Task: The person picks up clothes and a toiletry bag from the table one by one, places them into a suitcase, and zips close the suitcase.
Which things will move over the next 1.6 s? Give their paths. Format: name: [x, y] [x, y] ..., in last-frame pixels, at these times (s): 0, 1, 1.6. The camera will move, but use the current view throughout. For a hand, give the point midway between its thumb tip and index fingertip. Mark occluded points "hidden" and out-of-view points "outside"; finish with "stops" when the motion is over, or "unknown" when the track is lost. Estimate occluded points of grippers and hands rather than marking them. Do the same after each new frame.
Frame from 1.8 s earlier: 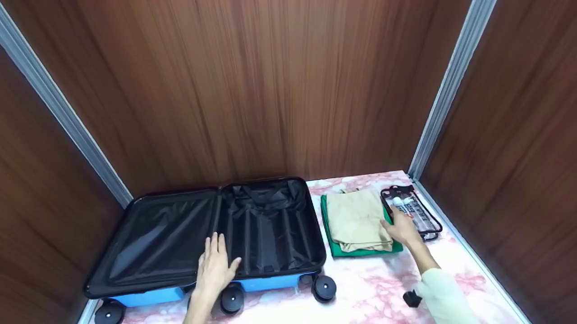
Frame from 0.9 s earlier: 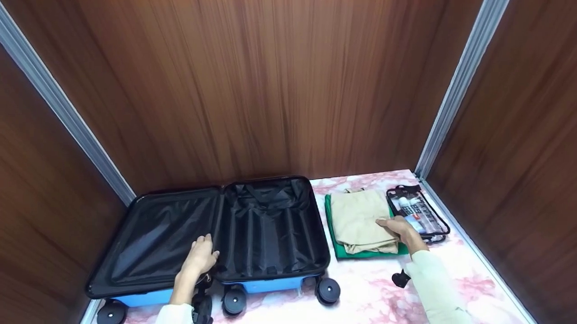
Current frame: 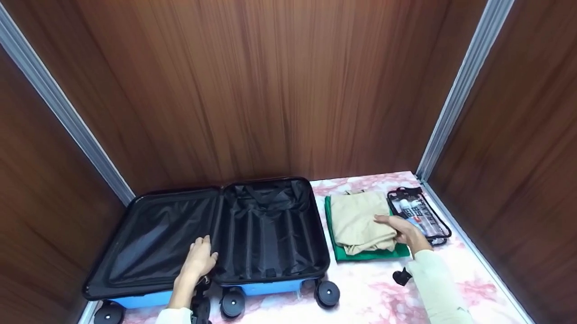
right hand: [375, 217] [374, 218] [373, 205]

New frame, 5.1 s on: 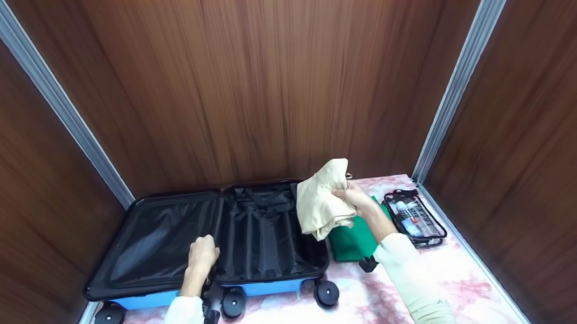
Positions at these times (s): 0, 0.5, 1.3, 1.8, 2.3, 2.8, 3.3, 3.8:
folded beige garment: [324, 200] [312, 203] [295, 209] [283, 213] [287, 228] stops
right hand: [335, 188] [323, 191] [304, 196] [295, 200] [298, 219] [307, 215] [296, 207] [296, 210]

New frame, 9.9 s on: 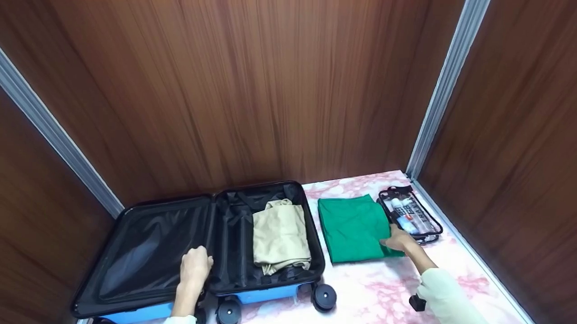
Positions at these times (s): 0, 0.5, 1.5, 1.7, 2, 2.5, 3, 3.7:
right hand: [390, 229] [394, 232] [386, 227] [382, 221] [377, 214] [373, 216] [370, 214] [366, 208]

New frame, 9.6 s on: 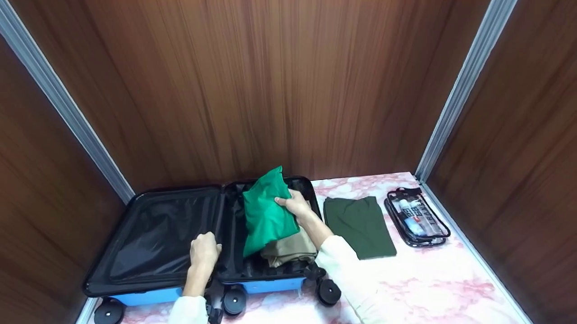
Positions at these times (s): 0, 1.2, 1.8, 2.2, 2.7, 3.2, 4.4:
folded bright green garment: [268, 212] [286, 225] stops
right hand: [280, 193] [313, 199] [300, 200] [299, 206] [301, 223] [302, 234] [360, 210]

